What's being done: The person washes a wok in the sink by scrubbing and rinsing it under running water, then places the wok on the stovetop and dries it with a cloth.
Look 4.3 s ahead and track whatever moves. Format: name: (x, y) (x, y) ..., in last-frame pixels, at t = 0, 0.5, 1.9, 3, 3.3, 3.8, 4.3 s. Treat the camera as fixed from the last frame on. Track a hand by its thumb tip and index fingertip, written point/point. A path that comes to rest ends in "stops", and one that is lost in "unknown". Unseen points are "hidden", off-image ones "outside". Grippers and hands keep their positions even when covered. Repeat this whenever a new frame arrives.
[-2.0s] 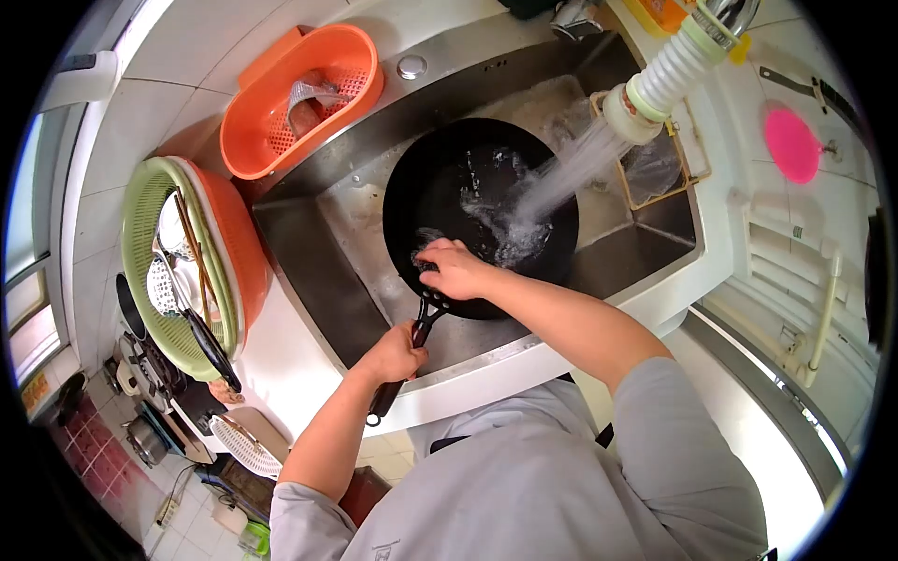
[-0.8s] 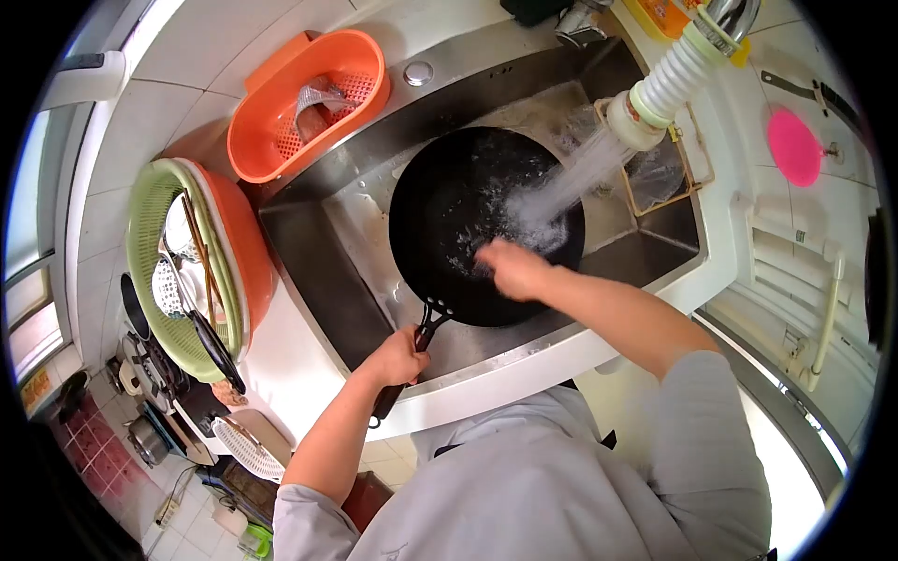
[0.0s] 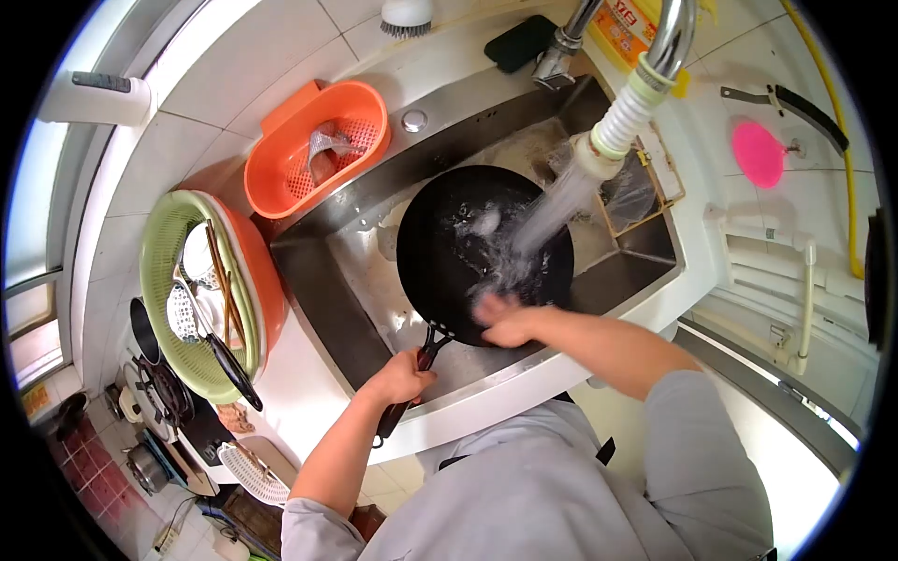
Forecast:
black wok with long handle: (484, 257) (459, 251) (480, 244) (487, 260) stops
steel wool scrubber: (485, 299) (430, 333) (461, 318) (477, 257) (486, 247) (478, 243) (486, 244)
left hand: (433, 378)/(427, 373) (425, 412)/(409, 400) (455, 422)/(446, 401) (448, 402)/(442, 387) (438, 390)/(431, 379) stops
right hand: (488, 337)/(480, 317) (447, 356)/(422, 332) (490, 336)/(463, 329) (493, 266)/(475, 250) (500, 261)/(483, 244) (489, 258)/(474, 246) (489, 254)/(476, 246)

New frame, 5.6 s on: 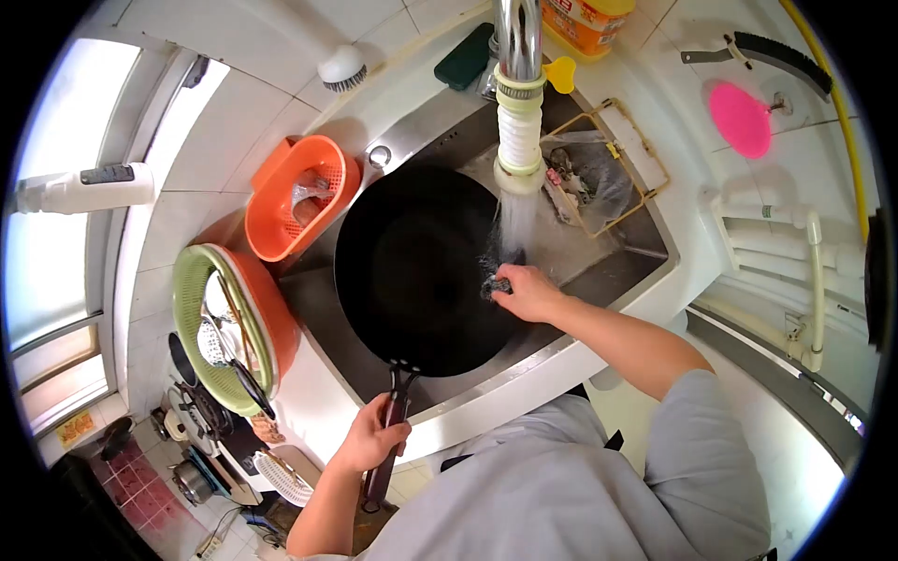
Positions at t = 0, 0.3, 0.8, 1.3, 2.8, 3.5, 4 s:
black wok with long handle: (427, 272) (467, 281) (459, 276) (467, 274) (486, 298) (484, 288) (466, 289)
steel wool scrubber: (495, 286) (507, 294) (484, 243) (389, 282) hidden hidden hidden
left hand: (409, 428)/(407, 410) (443, 416)/(446, 399) (431, 408)/(433, 392) (426, 407)/(428, 389) (425, 437)/(441, 411) (423, 433)/(443, 404) (416, 432)/(423, 404)
right hand: (497, 293)/(499, 279) (523, 301)/(507, 291) (492, 277)/(489, 245) (405, 313)/(384, 272) (523, 273)/(529, 231) (515, 240)/(515, 214) (502, 233)/(494, 221)

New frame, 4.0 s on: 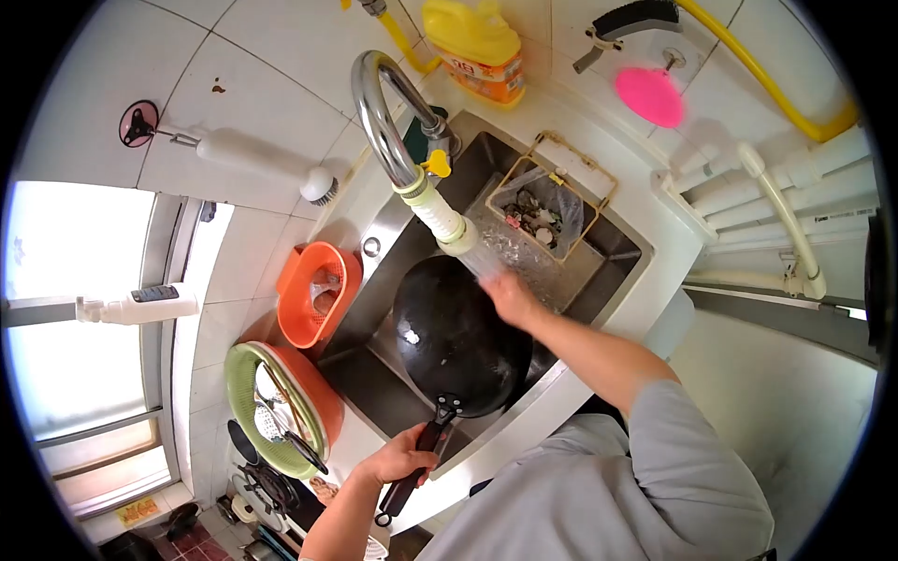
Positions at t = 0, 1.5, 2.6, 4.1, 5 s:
steel wool scrubber: hidden hidden hidden (506, 308) (415, 333)
left hand: (440, 461)/(445, 438) (423, 449)/(421, 426) (424, 443)/(422, 422) (430, 439)/(429, 417) (446, 432)/(445, 410)
right hand: (483, 282)/(477, 274) (454, 340)/(435, 324) (489, 306)/(486, 287) (507, 324)/(502, 305) (433, 359)/(418, 341)

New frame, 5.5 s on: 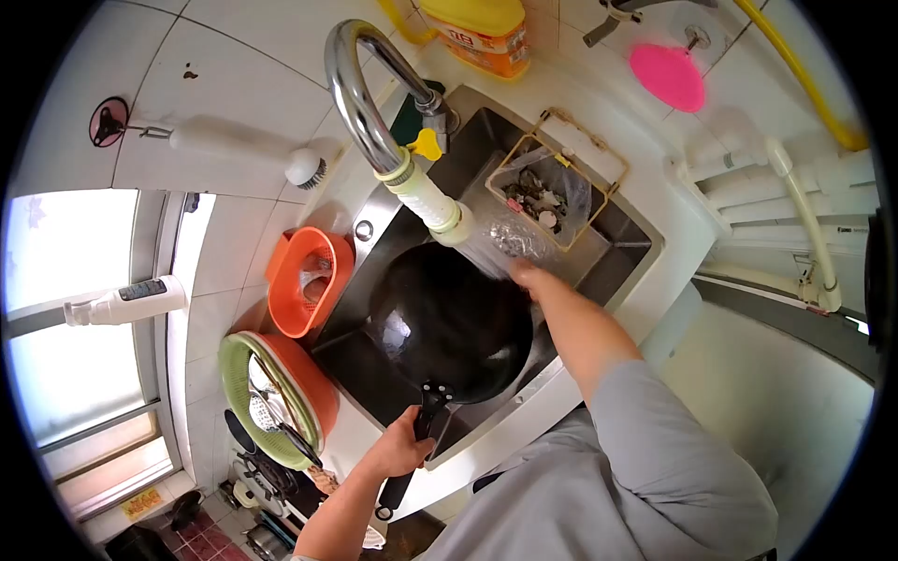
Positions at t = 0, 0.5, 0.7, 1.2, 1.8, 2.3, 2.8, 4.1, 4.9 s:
black wok with long handle: (450, 324) (448, 323) (448, 313) (444, 318) (469, 312) (454, 318) (444, 316) (450, 338) (451, 336)
steel wool scrubber: (420, 292) (434, 258) (389, 320) (438, 266) hidden hidden (428, 343) (462, 282) hidden
left hand: (432, 443)/(428, 420) (407, 435)/(401, 404) (402, 428)/(394, 395) (395, 426)/(391, 393) (388, 417)/(398, 385) (385, 418)/(395, 385) (380, 409)/(388, 377) (448, 447)/(446, 428) (441, 437)/(437, 423)
right hand: (496, 257)/(499, 265) (439, 292)/(429, 268) (412, 360)/(394, 340) (447, 287)/(439, 265) (420, 293)/(411, 277) (478, 239)/(478, 226) (449, 368)/(425, 355) (458, 296)/(458, 274) (373, 329)/(381, 325)

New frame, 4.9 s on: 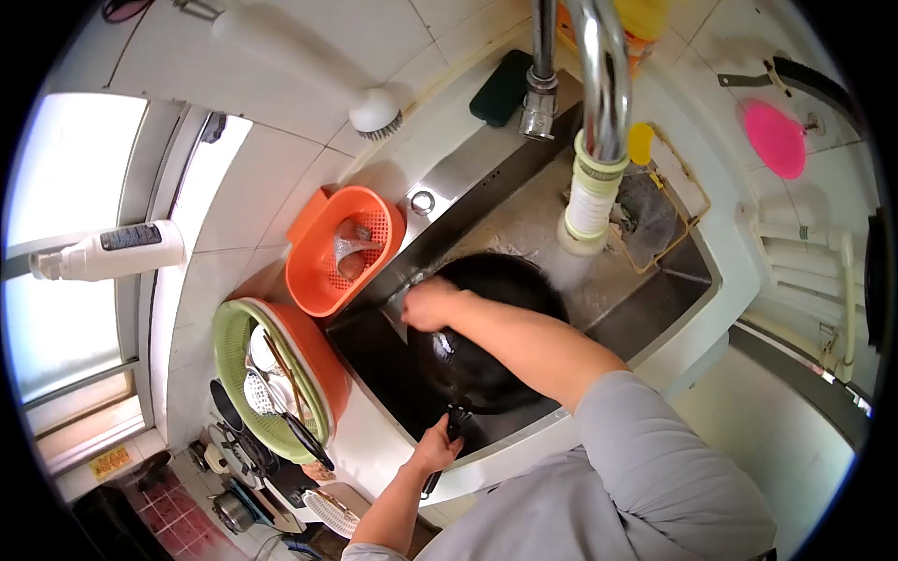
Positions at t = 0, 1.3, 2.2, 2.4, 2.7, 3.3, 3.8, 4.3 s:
black wok with long handle: (485, 334) (513, 340) (516, 329) (516, 328) (500, 323) (477, 327) (493, 321) (488, 329)
steel wool scrubber: hidden hidden hidden hidden (567, 283) (564, 211) (555, 139) (547, 251)
left hand: (461, 441)/(457, 425) (495, 447)/(491, 434) (535, 440)/(533, 422) (513, 450)/(509, 433) (480, 433)/(474, 423) (462, 419)/(446, 410) (462, 412)/(451, 406) (462, 420)/(438, 408)
right hand: (409, 317)/(416, 313) (573, 275)/(574, 264) (567, 271)/(566, 263) (572, 285)/(576, 279) (562, 282)/(573, 277) (564, 190)/(567, 186) (544, 126)/(552, 129) (547, 288)/(545, 265)

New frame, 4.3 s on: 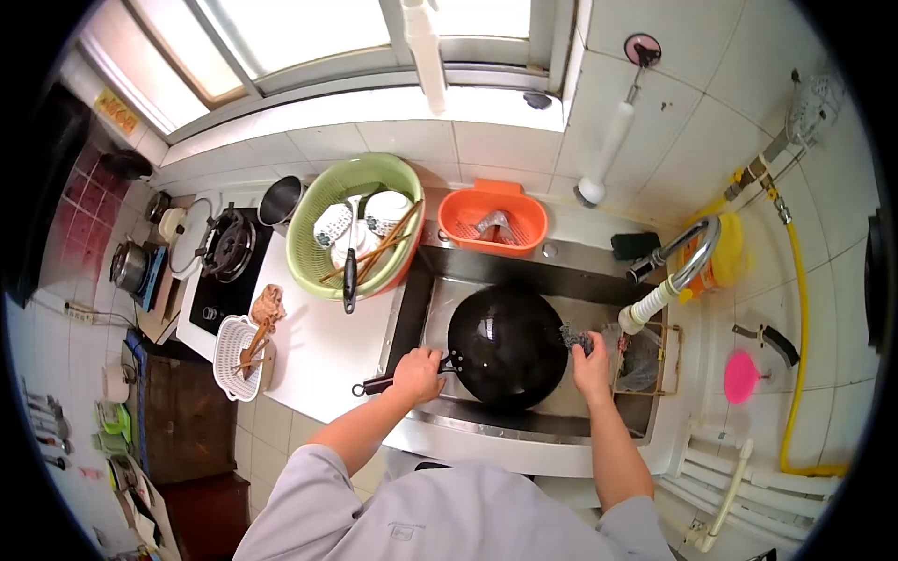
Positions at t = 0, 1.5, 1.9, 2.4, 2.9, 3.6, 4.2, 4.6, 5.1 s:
black wok with long handle: (507, 346) (506, 345) (506, 345) (506, 345) (508, 346) (541, 337) (552, 333) (552, 344) (549, 337)
steel wool scrubber: (575, 339) (512, 221) stops
peach dish cloth: (267, 306) (265, 272) (228, 281) (514, 413) (517, 432) (450, 367) (522, 348) (481, 368) (509, 369)
left hand: (442, 379)/(437, 358) (241, 255)/(245, 254) (214, 244)/(228, 230) (505, 414)/(509, 429) (386, 396)/(378, 379) (438, 379)/(447, 374) (440, 364)/(447, 343) (448, 369)/(451, 346) (474, 385)/(463, 393)
right hand: (577, 345)/(585, 334) (509, 312)/(512, 296) (430, 321)/(426, 305) (475, 403)/(487, 375) (508, 413)/(509, 412) (446, 376)/(455, 359) (511, 358)/(508, 341) (452, 370)/(464, 360) (505, 369)/(500, 360)

